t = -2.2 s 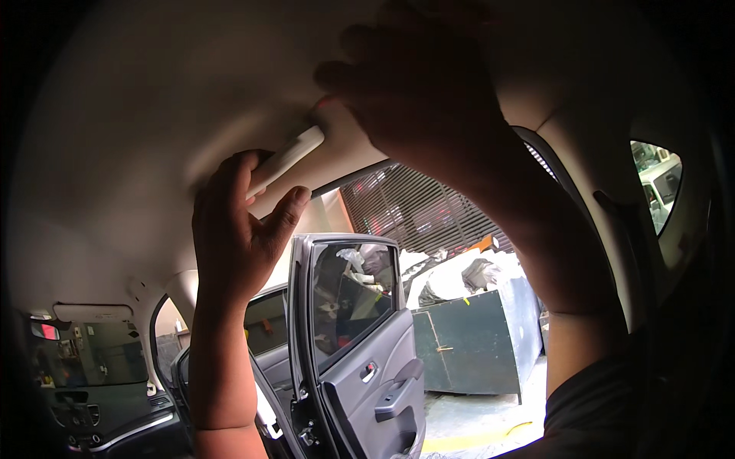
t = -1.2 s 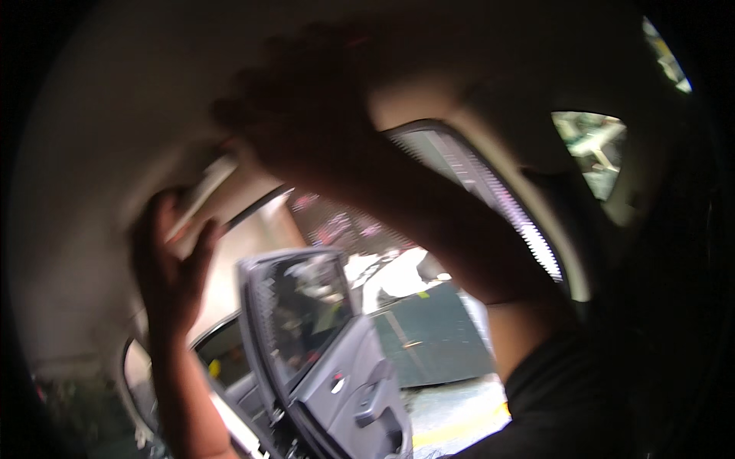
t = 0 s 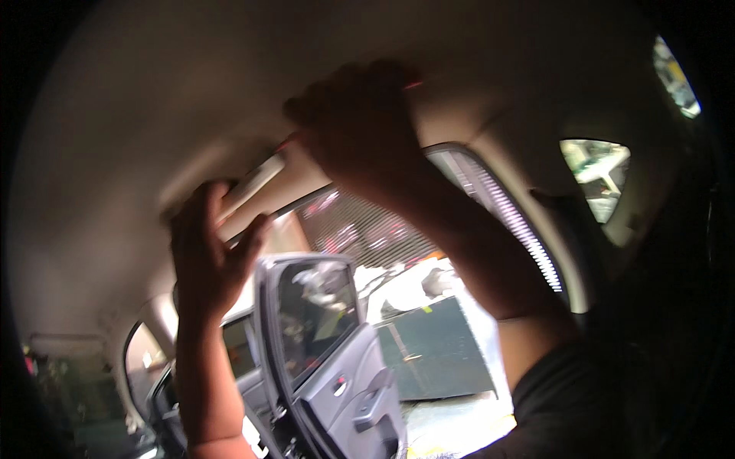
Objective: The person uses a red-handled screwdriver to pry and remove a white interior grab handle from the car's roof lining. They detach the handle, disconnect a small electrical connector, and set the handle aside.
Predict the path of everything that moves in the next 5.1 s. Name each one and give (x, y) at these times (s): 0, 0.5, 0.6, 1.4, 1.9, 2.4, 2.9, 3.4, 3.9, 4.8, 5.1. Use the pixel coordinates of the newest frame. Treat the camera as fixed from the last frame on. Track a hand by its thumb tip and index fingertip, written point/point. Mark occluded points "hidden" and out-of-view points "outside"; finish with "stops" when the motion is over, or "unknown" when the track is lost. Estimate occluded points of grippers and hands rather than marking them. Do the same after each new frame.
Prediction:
white grab handle: (249, 188) (244, 188) (247, 188) (239, 182) (240, 179) (240, 176) (244, 166) (256, 161) (265, 134) (182, 181) (182, 181)
red-handled screwdriver: (409, 86) (408, 84) (408, 81) (321, 116) (418, 66) (402, 44) hidden hidden hidden (340, 161) (336, 273)
left hand: (260, 223)/(226, 192) (261, 211)/(232, 182) (261, 212)/(233, 183) (255, 212)/(224, 179) (251, 203)/(227, 174) (248, 195)/(227, 173) (255, 174)/(238, 143) (267, 166)/(254, 137) (262, 116)/(245, 114) (249, 98)/(226, 126) (122, 197)/(119, 198)
right hand: (302, 134)/(308, 115) (305, 127)/(322, 113) (303, 126)/(320, 112) (303, 124)/(327, 114) (297, 123)/(302, 101) (287, 110)/(308, 91) (280, 114)/(290, 103) (273, 123)/(276, 116) (306, 43)/(310, 34) (344, 177)/(336, 173) (335, 237)/(314, 236)

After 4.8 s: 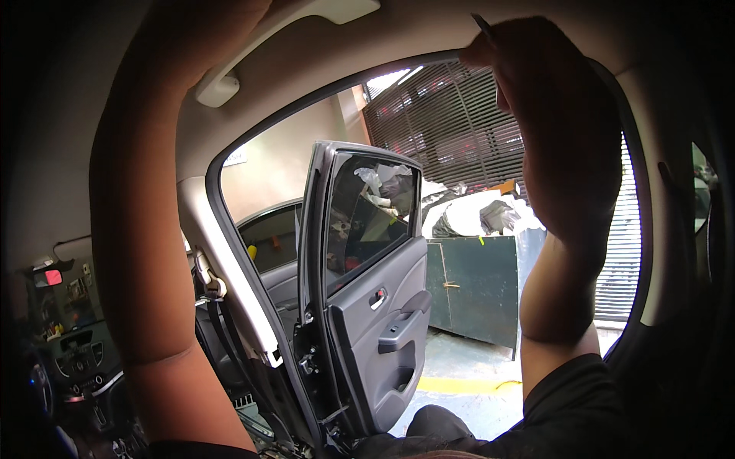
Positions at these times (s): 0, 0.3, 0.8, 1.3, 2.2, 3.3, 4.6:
white grab handle: (270, 28) (270, 28) (270, 28) (270, 28) (270, 28) (255, 61) (249, 70)
red-handled screwdriver: (482, 25) (443, 178) (443, 321) (355, 430) hidden (126, 160) hidden
left hand: outside (130, 54)/(132, 61) (325, 452)/(332, 444) outside (217, 331)/(227, 312) (176, 102)/(178, 96) (200, 86)/(194, 76)
right hand: (489, 44)/(467, 43) (458, 124)/(419, 117) (459, 298)/(456, 296) (364, 408)/(362, 407) (270, 276)/(254, 222) (346, 11)/(262, 19) (311, 17)/(259, 22)

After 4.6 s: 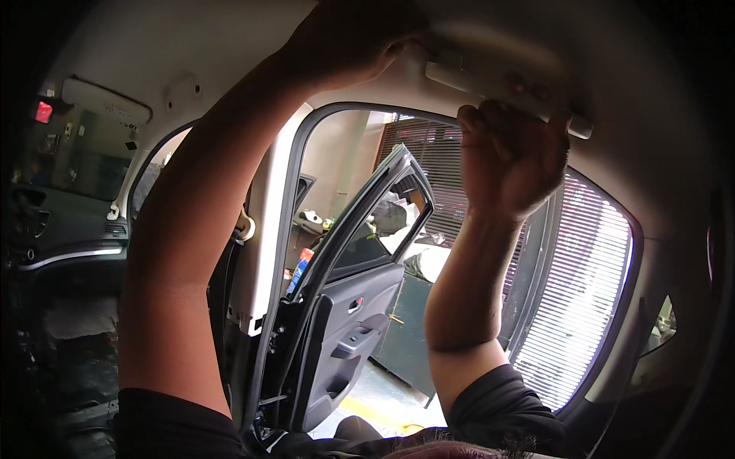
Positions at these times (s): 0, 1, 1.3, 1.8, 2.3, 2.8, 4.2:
white grab handle: (505, 96) (502, 95) (500, 95) (493, 88) (497, 87) (498, 88) (522, 96)
red-handled screwdriver: hidden (288, 30) (285, 33) (300, 29) hidden hidden (338, 32)
left hand: (403, 41)/(409, 29) (408, 36)/(406, 31) (395, 41)/(396, 44) (410, 43)/(411, 46) (418, 31)/(418, 30) (429, 39)/(413, 34) (490, 44)/(447, 53)
right hand: (568, 118)/(551, 90) (568, 118)/(536, 79) (587, 130)/(546, 80) (594, 131)/(551, 83) (588, 122)/(553, 86) (584, 117)/(555, 85) (577, 122)/(547, 85)

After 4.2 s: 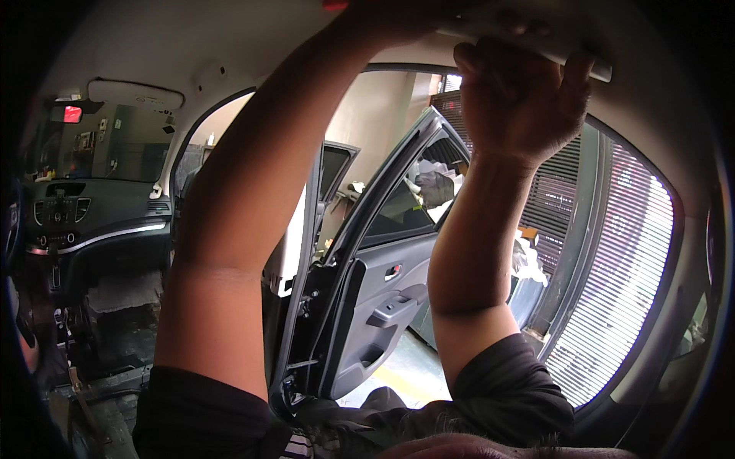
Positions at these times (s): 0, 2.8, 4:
left hand: outside/(451, 11) (154, 246)/(148, 232) (468, 36)/(449, 10)
right hand: (590, 65)/(543, 22) (473, 97)/(429, 93) (592, 57)/(517, 31)

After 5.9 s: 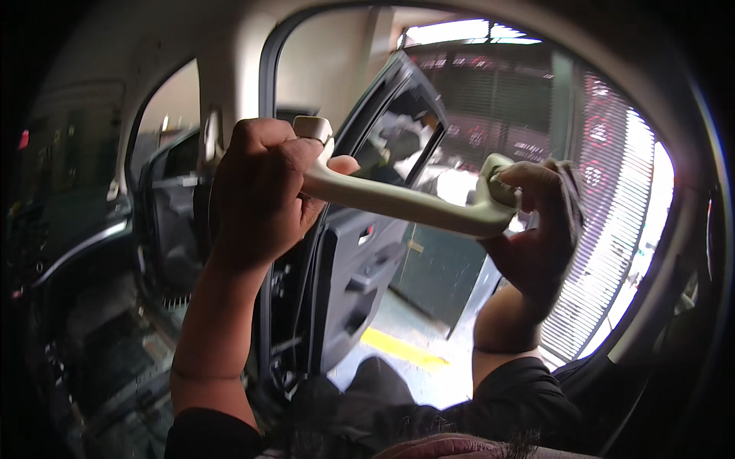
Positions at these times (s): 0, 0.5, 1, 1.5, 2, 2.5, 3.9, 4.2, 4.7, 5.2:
white grab handle: (404, 202) (342, 286) (370, 308) (371, 277) (360, 277) (350, 304) (336, 353) (340, 354) (347, 358) (346, 360)
small metal clip: hidden hidden hidden outside outside hidden (345, 329) (347, 334) (357, 331) (353, 332)
left hand: (348, 165)/(315, 149) (334, 234)/(321, 226) (364, 266)/(358, 260) (344, 114)/(363, 96) outside outside (338, 338)/(324, 310) (340, 341)/(330, 319) (343, 340)/(337, 318) (342, 343)/(336, 320)
right hand: (458, 222)/(501, 175) (418, 248)/(369, 233) (364, 284)/(350, 284) (374, 268)/(359, 254) (363, 283)/(348, 262) (351, 308)/(340, 289) (347, 333)/(348, 330) (347, 338)/(349, 334) (350, 335)/(355, 330) (350, 338)/(356, 333)

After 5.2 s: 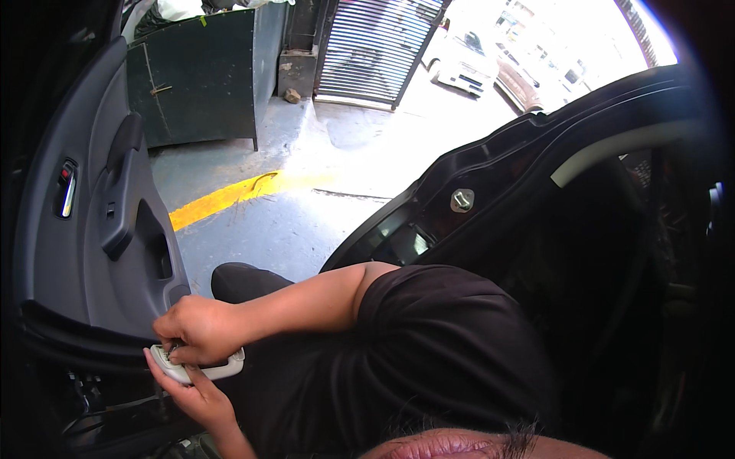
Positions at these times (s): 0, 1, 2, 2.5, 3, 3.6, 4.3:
white grab handle: (207, 371) (201, 369) (201, 364) (195, 369) (187, 363) (175, 371) (159, 357)
small metal clip: (173, 348) (177, 349) (167, 332) (163, 324) hidden hidden hidden
left hand: (182, 362)/(147, 348) (190, 359)/(147, 349) (181, 352)/(147, 337) (174, 341)/(148, 335) (167, 344)/(141, 342) (161, 363)/(135, 363) (161, 354)/(129, 360)
right hand: (180, 358)/(177, 345) (180, 354)/(179, 341) (157, 308)/(159, 323) (162, 323)/(166, 327) (155, 323)/(152, 328) (146, 326)/(147, 343) (145, 343)/(135, 340)

